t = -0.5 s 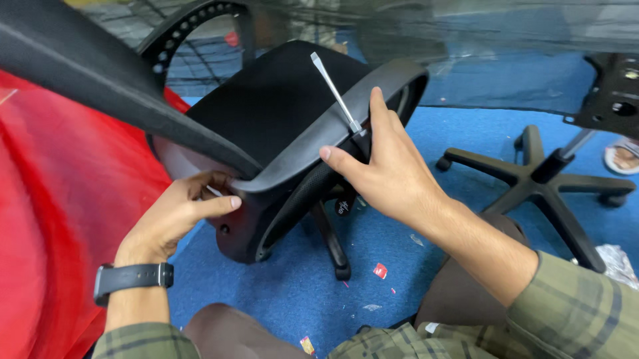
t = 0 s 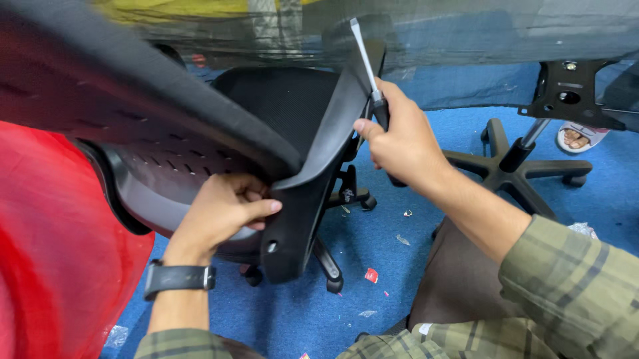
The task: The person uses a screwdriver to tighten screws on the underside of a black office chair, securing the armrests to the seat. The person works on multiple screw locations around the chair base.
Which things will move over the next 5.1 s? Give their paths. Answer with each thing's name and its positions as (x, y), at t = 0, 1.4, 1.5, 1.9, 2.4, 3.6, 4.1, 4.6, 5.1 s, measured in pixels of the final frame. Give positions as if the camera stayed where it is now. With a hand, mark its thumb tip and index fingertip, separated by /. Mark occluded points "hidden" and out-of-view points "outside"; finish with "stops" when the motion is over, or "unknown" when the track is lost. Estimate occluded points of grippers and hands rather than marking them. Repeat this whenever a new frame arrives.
black office chair: (225, 145) (205, 138) (206, 138) (214, 134) (225, 126) (221, 126) (225, 122) (253, 122) (247, 140)
black-handled screwdriver: (377, 98) (367, 175) (364, 171) (363, 180) (386, 190) (384, 187) (364, 198) (277, 285) (243, 302)
left hand: (275, 206)/(266, 203) (348, 134)/(334, 125) (349, 146)/(335, 127) (354, 149)/(342, 138) (343, 152)/(338, 130) (275, 187)/(266, 174) (174, 240)/(155, 223) (199, 235)/(197, 229) (183, 234)/(192, 225)
right hand: (360, 127)/(368, 88) (357, 186)/(362, 171) (358, 185)/(360, 167) (363, 193)/(359, 183) (386, 200)/(380, 197) (381, 185)/(375, 194) (356, 213)/(357, 212) (286, 302)/(273, 298) (249, 306)/(244, 313)

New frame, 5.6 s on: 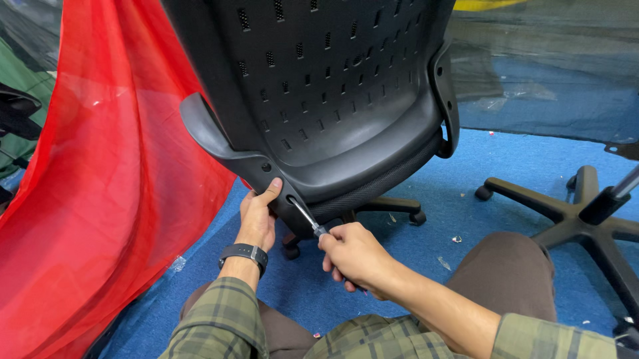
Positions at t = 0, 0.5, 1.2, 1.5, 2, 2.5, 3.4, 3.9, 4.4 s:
black office chair: (334, 110) (337, 109) (318, 111) (316, 114) (320, 114) (320, 114) (328, 115) (326, 113) (321, 104)
black-handled screwdriver: (321, 233) (329, 233) (327, 234) (326, 240) (326, 236) (327, 233) (325, 236) (332, 232) (329, 179)
left hand: (277, 179)/(277, 178) (282, 180)/(281, 178) (273, 182)/(269, 177) (271, 183)/(267, 177) (276, 183)/(270, 176) (276, 183)/(268, 175) (280, 183)/(277, 178) (279, 183)/(276, 178) (341, 158)/(367, 180)
right hand: (322, 241)/(324, 261) (327, 233)/(328, 252) (326, 239)/(333, 259) (333, 234)/(319, 253) (324, 239)/(330, 263) (323, 242)/(340, 251) (325, 232)/(328, 258) (325, 237)/(348, 245) (355, 232)/(345, 196)

